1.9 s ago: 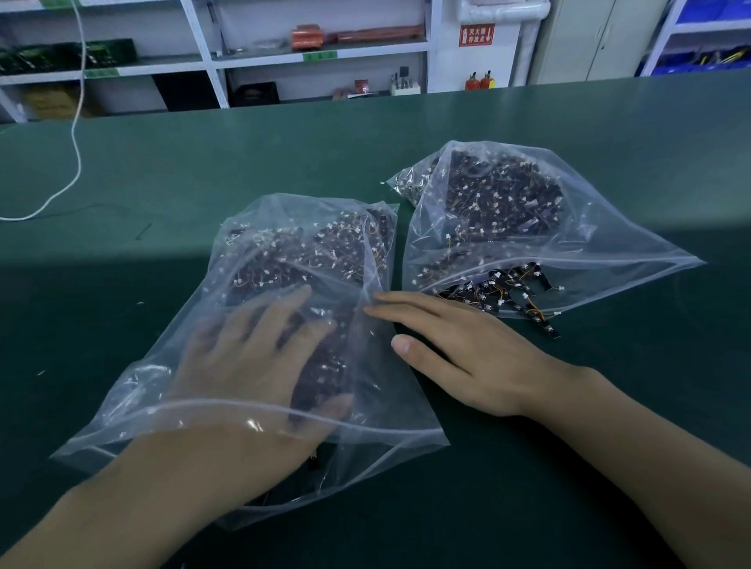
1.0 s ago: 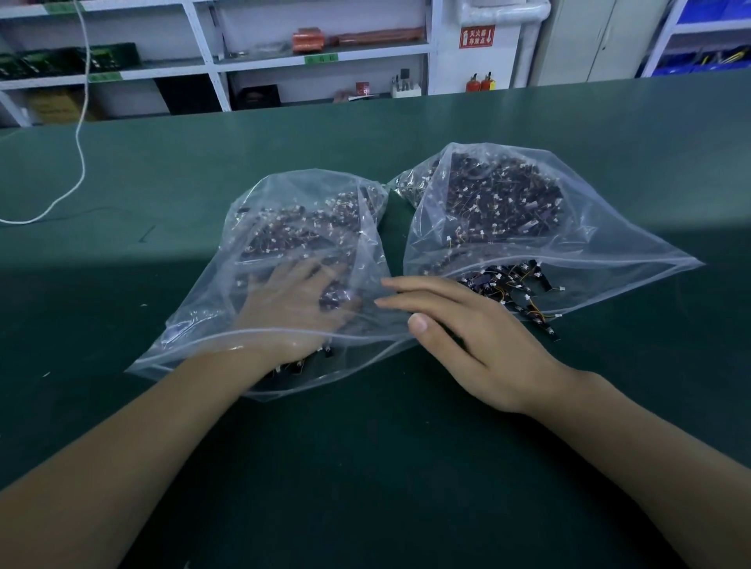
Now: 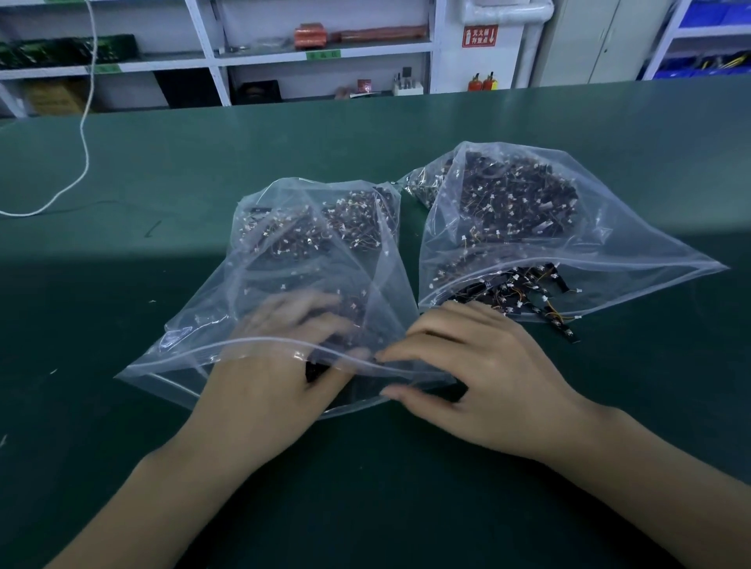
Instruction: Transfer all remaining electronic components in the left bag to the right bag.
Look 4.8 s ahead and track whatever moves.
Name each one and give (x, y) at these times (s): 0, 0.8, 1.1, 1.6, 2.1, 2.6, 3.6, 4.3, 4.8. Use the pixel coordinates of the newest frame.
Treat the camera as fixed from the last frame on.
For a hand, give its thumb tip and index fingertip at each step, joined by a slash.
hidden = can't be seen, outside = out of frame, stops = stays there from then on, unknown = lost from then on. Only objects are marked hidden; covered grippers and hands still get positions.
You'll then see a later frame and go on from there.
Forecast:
small black circuit strip with wire: hidden (383, 350) (388, 350) (396, 348) (398, 348) (436, 336) (473, 290) hidden hidden
left hand: (359, 355)/(356, 326) (368, 349)/(364, 342) (372, 347)/(372, 337) (381, 354)/(384, 347) (380, 352)/(383, 347) (375, 341)/(362, 350) (356, 327)/(350, 350) unknown
right hand: (390, 378)/(387, 352) (412, 338)/(405, 318) (415, 350)/(405, 340) (420, 336)/(412, 340) (417, 337)/(412, 339) (458, 317)/(456, 332) (490, 291)/(485, 282) (472, 314)/(455, 322) (463, 311)/(442, 309)

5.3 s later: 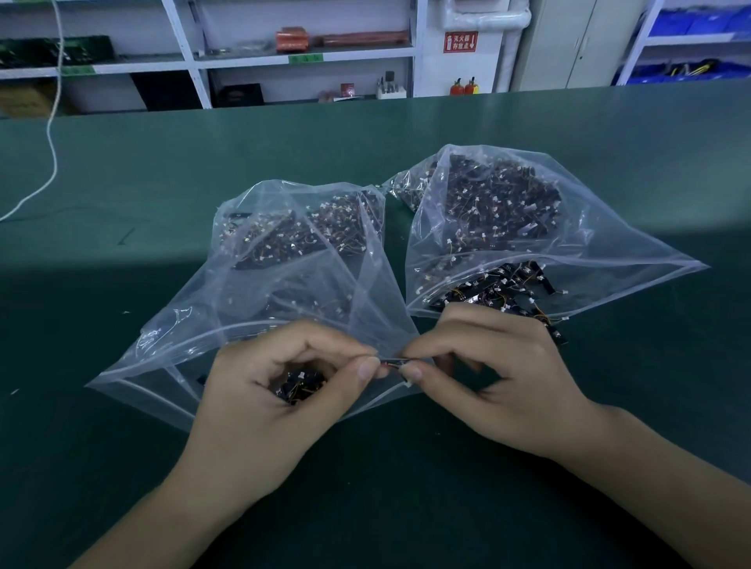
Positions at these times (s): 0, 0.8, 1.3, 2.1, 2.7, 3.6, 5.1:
small black circuit strip with wire: (392, 363) (394, 365) (467, 319) (483, 281) hidden hidden hidden
left hand: (366, 365)/(373, 354) (367, 360)/(363, 368) (342, 340)/(327, 378) (364, 386)/(356, 367) (356, 368)/(356, 375) (345, 348)/(370, 354) (370, 362)/(370, 354)
right hand: (412, 348)/(411, 351) (413, 354)/(415, 363) (474, 318)/(482, 331) (487, 287)/(479, 281) (468, 315)/(451, 317) (403, 360)/(397, 344) (414, 351)/(411, 344)

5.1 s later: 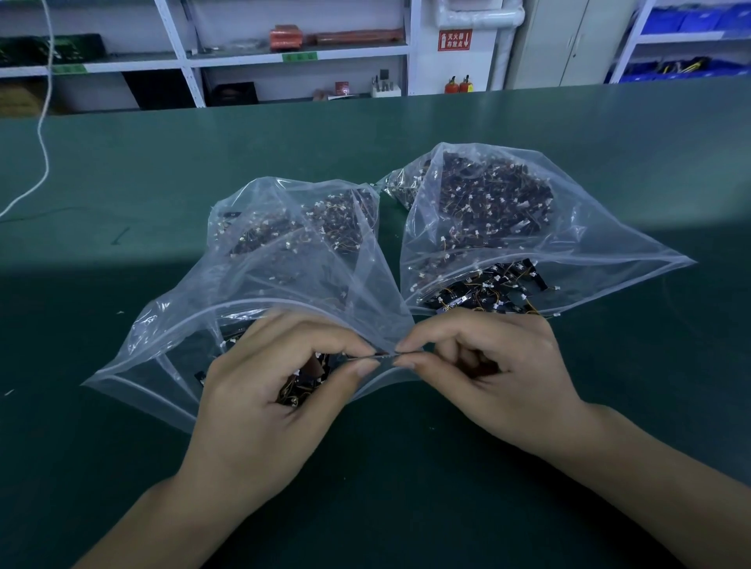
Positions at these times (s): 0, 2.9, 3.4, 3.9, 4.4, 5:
left hand: (364, 358)/(364, 350) (366, 365)/(350, 360) (370, 358)/(358, 339) (364, 363)/(370, 359) (364, 363)/(365, 371) (367, 367)/(365, 378)
right hand: (408, 347)/(405, 340) (410, 365)/(406, 328) (399, 364)/(403, 357) (408, 353)/(412, 353) (413, 343)/(415, 352) (413, 347)/(414, 356)

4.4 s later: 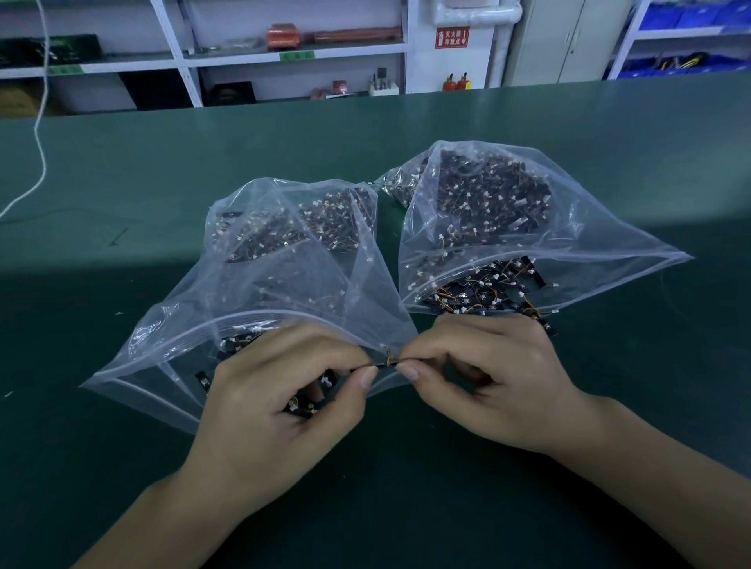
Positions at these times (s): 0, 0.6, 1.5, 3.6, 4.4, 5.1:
small black circuit strip with wire: (387, 364) (390, 369) (467, 279) hidden hidden hidden
left hand: (361, 362)/(363, 370) (364, 365)/(363, 376) (363, 357)/(360, 375) (326, 339)/(324, 346) (346, 343)/(353, 349) (363, 359)/(366, 373)
right hand: (411, 341)/(412, 350) (411, 345)/(412, 354) (476, 275)/(479, 290) (439, 310)/(436, 317) (392, 375)/(396, 354) (401, 347)/(407, 364)

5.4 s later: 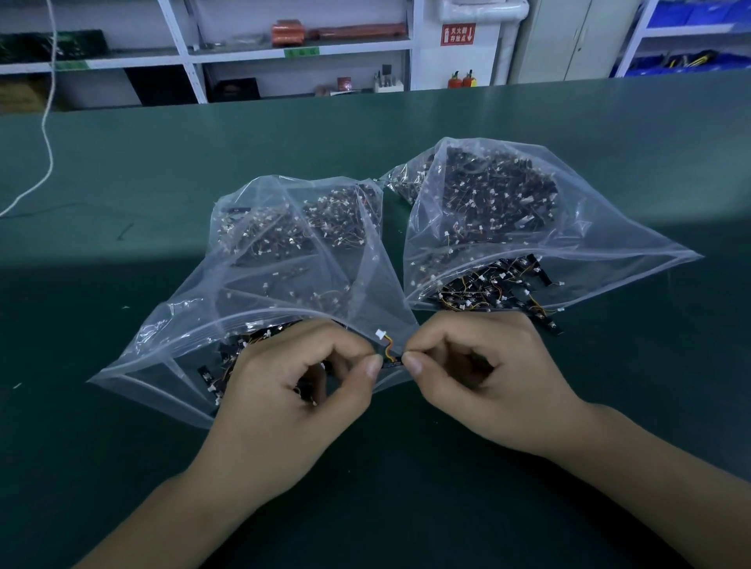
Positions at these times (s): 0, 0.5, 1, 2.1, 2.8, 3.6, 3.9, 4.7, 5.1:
small black circuit strip with wire: (392, 359) (393, 365) (468, 300) hidden hidden hidden hidden hidden hidden
left hand: (371, 360)/(368, 378) (372, 361)/(367, 382) (362, 345)/(366, 360) (326, 359)/(325, 345) (331, 349)/(327, 314) (334, 348)/(329, 340) (339, 348)/(342, 358) (362, 346)/(368, 330) (373, 357)/(372, 339)
right hand: (406, 355)/(418, 370) (405, 358)/(416, 374) (473, 292)/(492, 318) (473, 279)/(514, 316) (400, 363)/(441, 368) (400, 363)/(441, 370) (402, 352)/(441, 365) (412, 344)/(416, 333) (418, 328)/(415, 320)

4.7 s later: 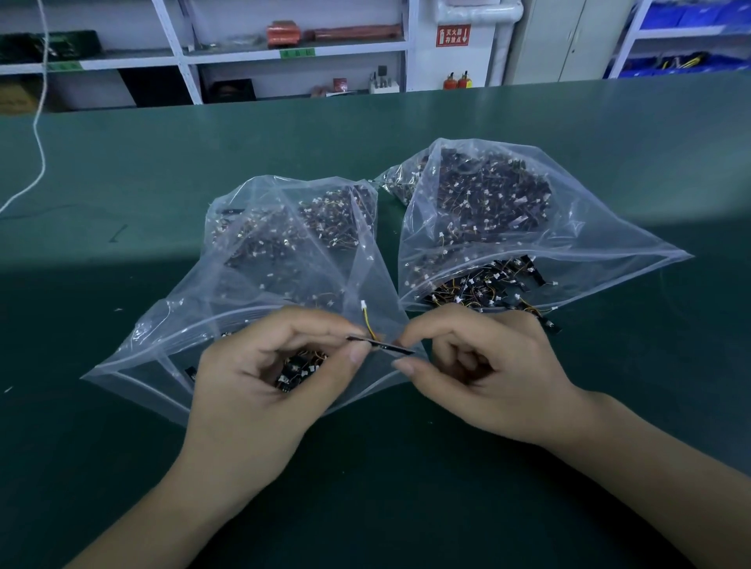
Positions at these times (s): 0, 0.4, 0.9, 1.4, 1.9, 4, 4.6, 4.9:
small black circuit strip with wire: (379, 344) (389, 342) (386, 346) (385, 348) (419, 308) hidden hidden hidden
small black circuit strip with wire: hidden hidden hidden hidden hidden hidden (364, 384) (383, 372)
left hand: (356, 348)/(361, 331) (366, 358)/(365, 340) (367, 357)/(367, 344) (367, 356)/(367, 347) (346, 334)/(341, 369) (308, 358)/(321, 361) (362, 379)/(375, 360) (380, 376)/(373, 359)
right hand: (406, 345)/(410, 334) (412, 329)/(409, 321) (407, 335)/(404, 330) (407, 337)/(406, 337) (430, 303)/(427, 305) (440, 302)/(445, 315) (430, 324)/(414, 327) (400, 356)/(399, 344)

